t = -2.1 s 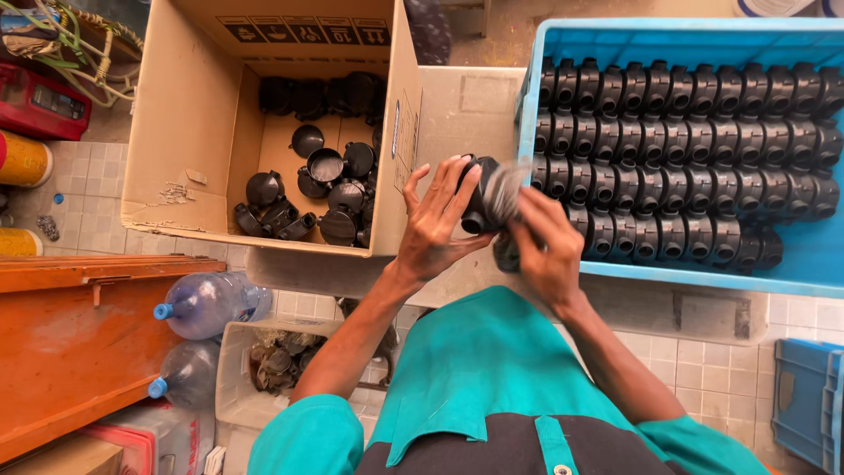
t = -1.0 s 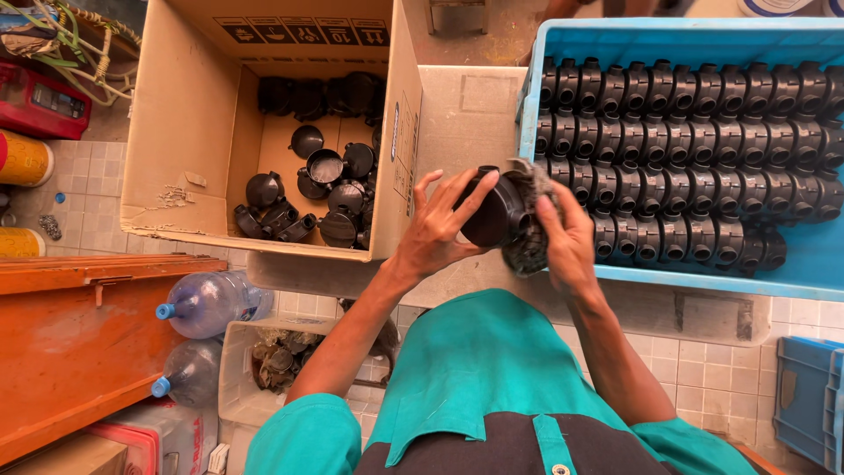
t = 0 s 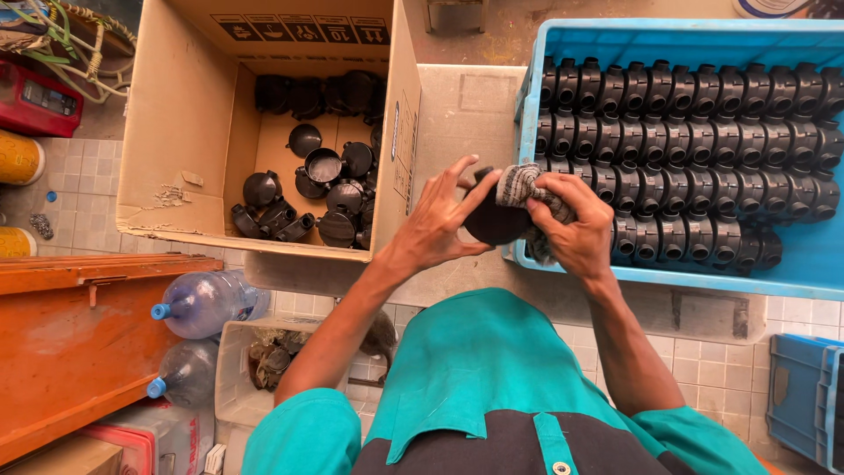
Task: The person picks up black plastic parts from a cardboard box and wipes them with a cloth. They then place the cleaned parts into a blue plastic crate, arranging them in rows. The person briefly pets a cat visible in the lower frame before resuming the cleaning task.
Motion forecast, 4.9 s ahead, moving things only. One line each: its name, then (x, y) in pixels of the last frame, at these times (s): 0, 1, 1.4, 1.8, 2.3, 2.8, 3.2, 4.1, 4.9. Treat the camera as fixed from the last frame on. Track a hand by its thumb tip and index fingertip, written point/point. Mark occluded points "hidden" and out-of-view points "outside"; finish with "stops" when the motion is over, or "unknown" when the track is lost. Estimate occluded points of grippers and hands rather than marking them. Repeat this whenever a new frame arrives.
gray checkered cloth: (533, 201) (511, 192) (544, 197) (515, 228) (520, 183) (537, 203) (517, 179) (518, 206) (537, 198)
round black plastic junction box: (496, 208) (485, 167) (503, 190) (487, 177) (496, 161) (496, 192) (486, 161) (499, 175) (502, 171)
left hand: (490, 242)/(498, 173) (502, 196)/(464, 135) (475, 215)/(506, 156) (466, 202)/(513, 154) (487, 180)/(508, 131) (472, 213)/(505, 161) (491, 192)/(492, 134) (496, 200)/(507, 160) (512, 197)/(507, 154)
right hand: (528, 197)/(536, 184) (505, 208)/(523, 185) (523, 187)/(542, 158) (512, 203)/(515, 182) (504, 204)/(529, 179) (520, 189)/(535, 162) (511, 190)/(531, 162) (509, 209)/(531, 178) (519, 198)/(550, 160)

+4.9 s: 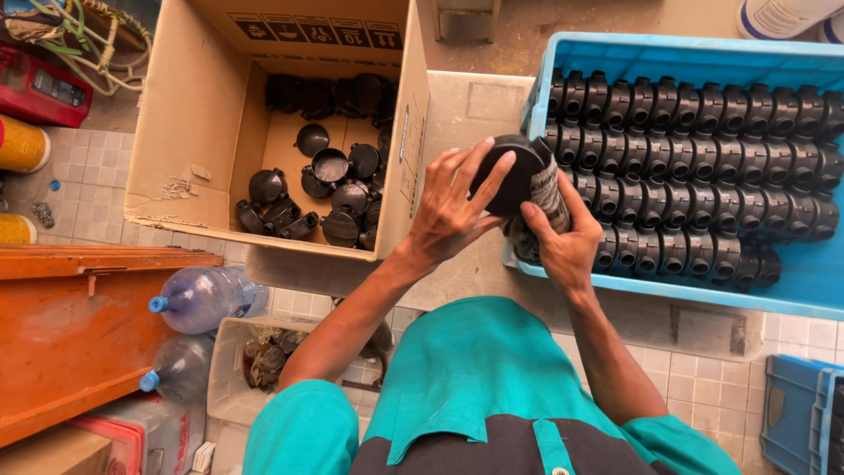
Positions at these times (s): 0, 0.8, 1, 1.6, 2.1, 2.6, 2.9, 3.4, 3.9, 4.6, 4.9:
gray checkered cloth: (542, 205) (549, 201) (536, 209) (529, 197) (549, 205) (536, 152) (534, 174) stops
round black plastic junction box: (509, 175) (507, 201) (498, 178) (505, 175) (502, 184) (484, 179) (505, 188) (719, 229) (772, 267) (757, 266) (768, 262)
left hand: (519, 202)/(516, 158) (484, 223)/(521, 158) (487, 209)/(504, 140) (523, 206)/(490, 138) (487, 217)/(494, 146) (463, 205)/(479, 158) (486, 195)/(516, 182) (660, 259)/(723, 187) (739, 291)/(775, 233) (718, 282)/(753, 244) (717, 281)/(753, 243)
right hand: (525, 203)/(557, 167) (531, 196)/(541, 168) (536, 201)/(540, 175) (515, 209)/(544, 181) (545, 189)/(547, 170) (509, 191)/(502, 160) (537, 201)/(538, 163) (698, 252)/(759, 210) (766, 297)/(797, 258) (747, 288)/(769, 251) (771, 286)/(808, 251)

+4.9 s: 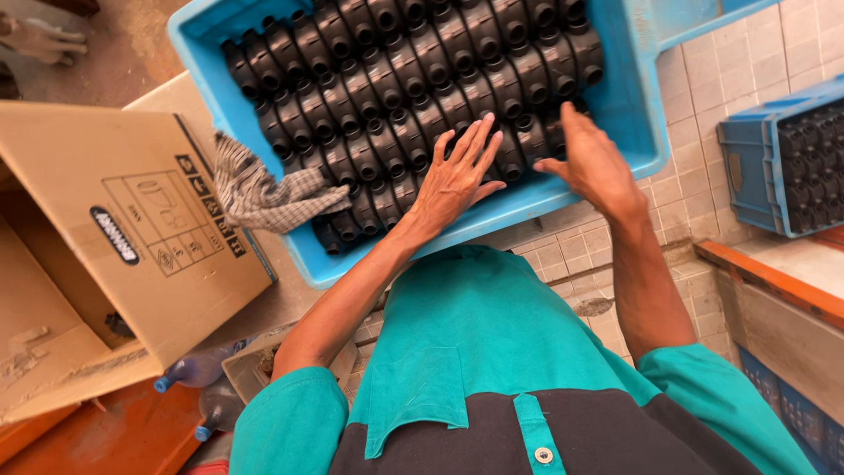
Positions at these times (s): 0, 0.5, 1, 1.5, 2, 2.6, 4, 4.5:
gray checkered cloth: (266, 193) (266, 193) (266, 193) (266, 193) (266, 193) (266, 193) (252, 171) (192, 255)
round black plastic junction box: hidden hidden hidden (76, 187) (76, 187) (77, 191) (178, 279) (175, 280)
left hand: (504, 180)/(502, 134) (276, 289)/(231, 264) (74, 314)/(8, 307) (138, 210)/(106, 189) (162, 188)/(95, 166) (103, 210)/(36, 185) (222, 288)/(132, 265) (226, 280)/(124, 262)
right hand: (542, 169)/(568, 106) (301, 243)/(286, 198) (25, 346)/outside (96, 229)/(83, 195) (135, 207)/(136, 194) (96, 197)/(111, 173) (261, 209)/(249, 190) (216, 291)/(179, 282)

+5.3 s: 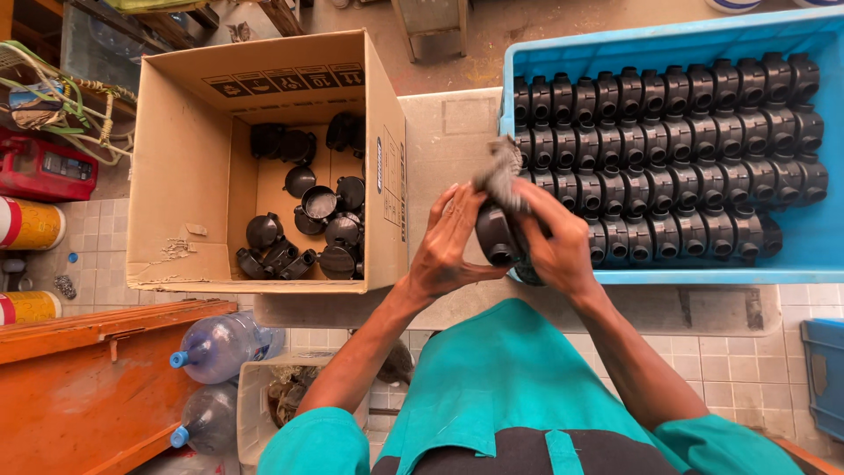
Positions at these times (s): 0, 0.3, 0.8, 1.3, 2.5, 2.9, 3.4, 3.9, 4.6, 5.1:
gray checkered cloth: (505, 185) (510, 206) (539, 224) (524, 281) (500, 211) (499, 218) (535, 217) (523, 182) (535, 221) (530, 207)
round black plastic junction box: (498, 232) (491, 216) (505, 226) (510, 245) (481, 215) (479, 207) (499, 208) (492, 218) (502, 204) (494, 201)
left hand: (514, 256)/(484, 194) (510, 234)/(479, 178) (522, 276)/(489, 186) (521, 308)/(498, 200) (501, 241)/(475, 181) (497, 235)/(479, 172) (514, 235)/(492, 173) (503, 248)/(492, 180) (506, 242)/(489, 172) (515, 240)/(487, 164)
right hand: (516, 207)/(511, 188) (514, 234)/(515, 208) (537, 222)/(544, 189) (540, 226)/(519, 196) (510, 229)/(508, 214) (505, 240)/(504, 222) (506, 229)/(536, 195) (512, 225)/(514, 197) (515, 222)/(540, 186) (539, 230)/(539, 186)

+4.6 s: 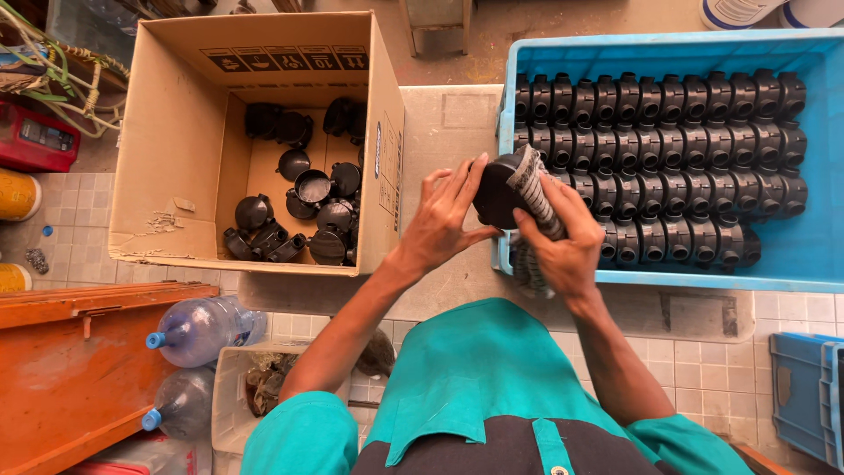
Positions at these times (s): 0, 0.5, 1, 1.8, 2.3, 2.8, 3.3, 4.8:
gray checkered cloth: (533, 211) (529, 196) (538, 220) (524, 207) (520, 243) (554, 227) (527, 234) (530, 187)
left hand: (501, 232)/(491, 159) (511, 230)/(490, 150) (529, 240)/(498, 164) (499, 213)/(486, 146) (507, 200)/(495, 155) (491, 213)/(527, 174) (496, 214)/(503, 163) (510, 225)/(494, 176)
right hand: (513, 211)/(540, 176) (537, 218)/(540, 176) (559, 187)/(563, 177) (525, 225)/(527, 198) (539, 195)/(548, 181) (524, 209)/(542, 182) (517, 223)/(551, 197) (514, 211)/(514, 201)

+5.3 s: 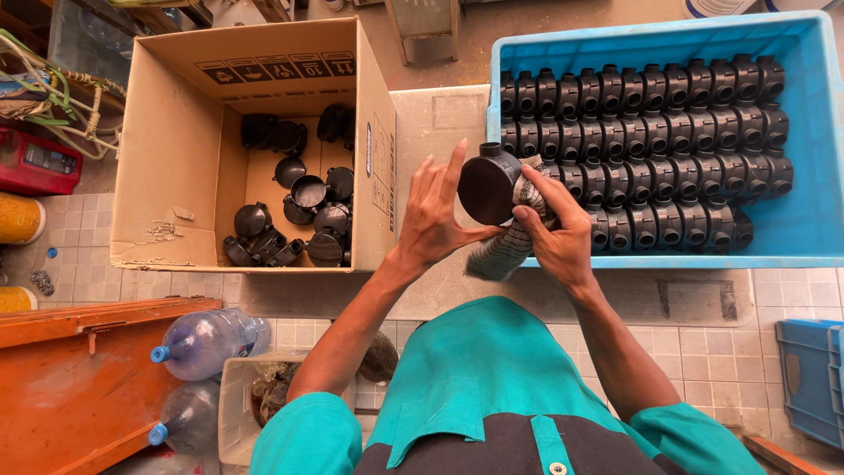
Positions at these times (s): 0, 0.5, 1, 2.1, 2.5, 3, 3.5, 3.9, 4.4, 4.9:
gray checkered cloth: (517, 224) (520, 215) (517, 214) (520, 176) stops
round black plastic junction box: (491, 186) (493, 187) (489, 186) (484, 188) (491, 201) (647, 200) (782, 220) (738, 229) (747, 228) (746, 213)
left hand: (505, 220)/(461, 142) (490, 221)/(492, 153) (502, 219)/(478, 150) (483, 215)/(477, 163) (466, 204)/(469, 166) (638, 248)/(631, 159) (756, 249)/(781, 183) (728, 254)/(743, 202) (725, 252)/(741, 203) (703, 240)/(706, 194)
right hand: (513, 205)/(524, 168) (544, 184)/(537, 151) (516, 213)/(511, 196) (531, 167)/(516, 156) (503, 215)/(502, 178) (653, 234)/(667, 182) (801, 244)/(815, 197) (746, 250)/(747, 211) (754, 259)/(767, 207) (764, 226)/(801, 180)

